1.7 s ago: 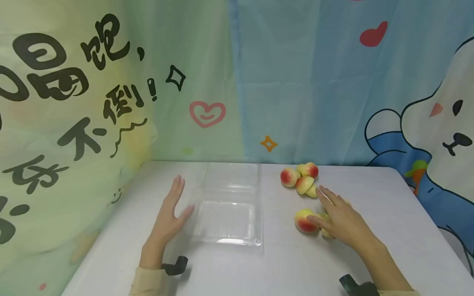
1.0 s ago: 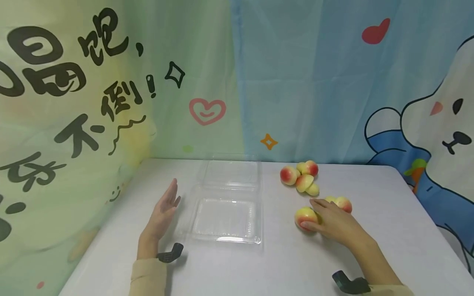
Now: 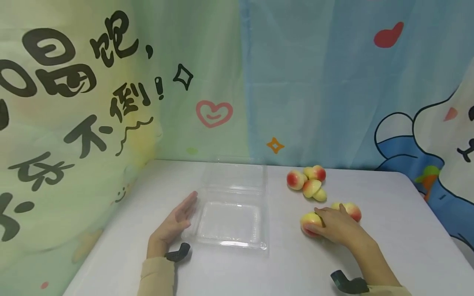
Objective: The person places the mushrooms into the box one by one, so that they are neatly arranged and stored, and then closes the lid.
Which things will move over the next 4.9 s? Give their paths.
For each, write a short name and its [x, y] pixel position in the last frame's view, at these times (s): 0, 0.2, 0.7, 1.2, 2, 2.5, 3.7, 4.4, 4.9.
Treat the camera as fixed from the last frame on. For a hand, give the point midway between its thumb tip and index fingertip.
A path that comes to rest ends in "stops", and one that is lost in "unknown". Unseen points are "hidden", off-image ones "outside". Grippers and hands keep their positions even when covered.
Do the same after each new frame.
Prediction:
yellow and red toy mushroom: [312, 224] [311, 223] [307, 221] [300, 217] [297, 220] [299, 216] [298, 217] [297, 214] [292, 210]
right hand: [314, 216] [312, 216] [307, 215] [297, 209] [299, 213] [300, 213] [300, 213] [298, 209] [296, 206]

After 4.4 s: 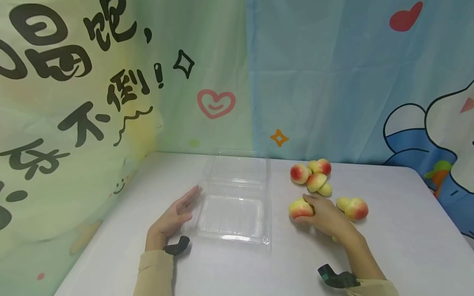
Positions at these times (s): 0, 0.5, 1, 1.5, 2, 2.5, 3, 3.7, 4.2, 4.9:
yellow and red toy mushroom: [301, 210] [296, 205] [290, 203] [287, 201] [281, 201] [277, 202] [272, 205] [265, 204] [251, 196] [226, 189]
right hand: [302, 204] [300, 201] [294, 200] [291, 199] [286, 198] [282, 200] [278, 202] [271, 201] [258, 193] [232, 185]

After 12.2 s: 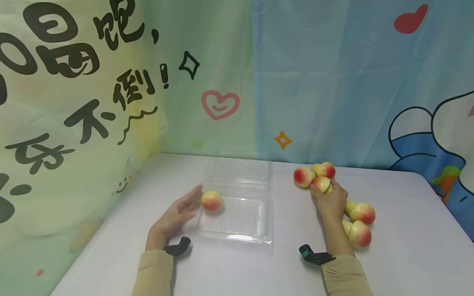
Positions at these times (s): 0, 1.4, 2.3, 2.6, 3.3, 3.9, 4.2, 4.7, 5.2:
yellow and red toy mushroom: [321, 185] [323, 191] [322, 193] [322, 193] [321, 194] stops
right hand: [326, 182] [326, 188] [327, 191] [327, 191] [325, 191] [323, 192] [323, 192] [321, 192] [319, 191]

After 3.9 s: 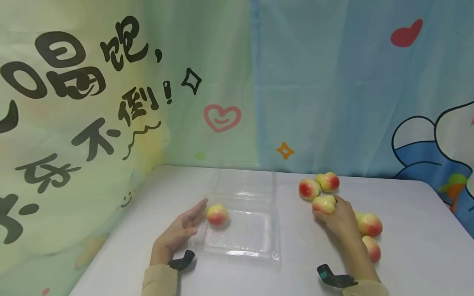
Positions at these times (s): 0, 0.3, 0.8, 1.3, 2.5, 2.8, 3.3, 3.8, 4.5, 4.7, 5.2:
yellow and red toy mushroom: [324, 206] [324, 207] [324, 206] [323, 206] [322, 203] [322, 202] [320, 198] [313, 197] [301, 198] [298, 198] [292, 199]
right hand: [327, 203] [327, 203] [325, 202] [323, 202] [326, 199] [325, 198] [324, 194] [317, 192] [303, 193] [301, 193] [296, 194]

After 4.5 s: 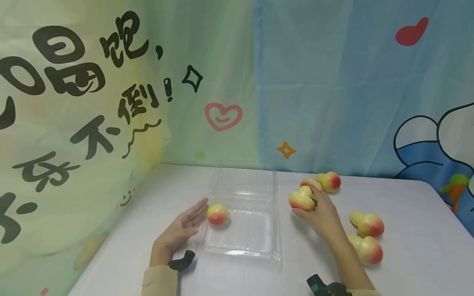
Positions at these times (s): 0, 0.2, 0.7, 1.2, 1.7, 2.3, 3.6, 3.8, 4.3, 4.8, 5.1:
yellow and red toy mushroom: [302, 199] [300, 199] [293, 200] [283, 200] [275, 204] [271, 207] [269, 209] stops
right hand: [304, 194] [303, 194] [297, 194] [287, 197] [280, 201] [276, 204] [274, 206] stops

